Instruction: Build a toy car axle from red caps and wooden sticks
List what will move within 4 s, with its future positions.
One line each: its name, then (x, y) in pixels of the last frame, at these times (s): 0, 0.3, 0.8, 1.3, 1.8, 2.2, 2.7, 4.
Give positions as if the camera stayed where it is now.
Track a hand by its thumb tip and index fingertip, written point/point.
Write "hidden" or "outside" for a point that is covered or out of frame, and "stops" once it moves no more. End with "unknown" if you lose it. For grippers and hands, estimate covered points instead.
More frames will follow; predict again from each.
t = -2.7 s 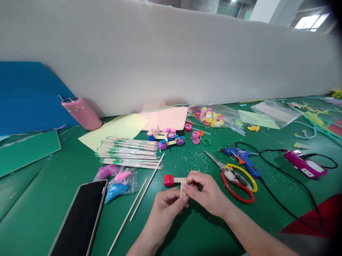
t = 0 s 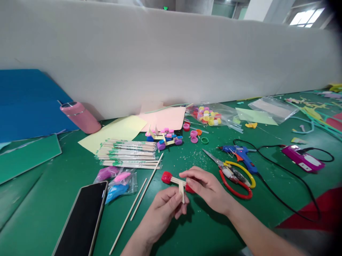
bundle of short wooden sticks: (182, 192) (180, 196) (182, 186) (181, 186) (183, 193) (183, 193) (184, 185) (176, 186)
left hand: (183, 192)/(188, 204) (181, 194)/(186, 212) (183, 192)/(187, 193) (183, 193)/(187, 194) (184, 197)/(192, 197) (185, 199)/(192, 199) (190, 200)/(194, 197) (179, 189)/(183, 196)
right hand: (188, 181)/(180, 180) (182, 188)/(178, 194) (182, 179)/(183, 186) (181, 190)/(177, 189) (182, 196)/(179, 196) (182, 197)/(179, 197) (182, 182)/(183, 187) (174, 180)/(185, 193)

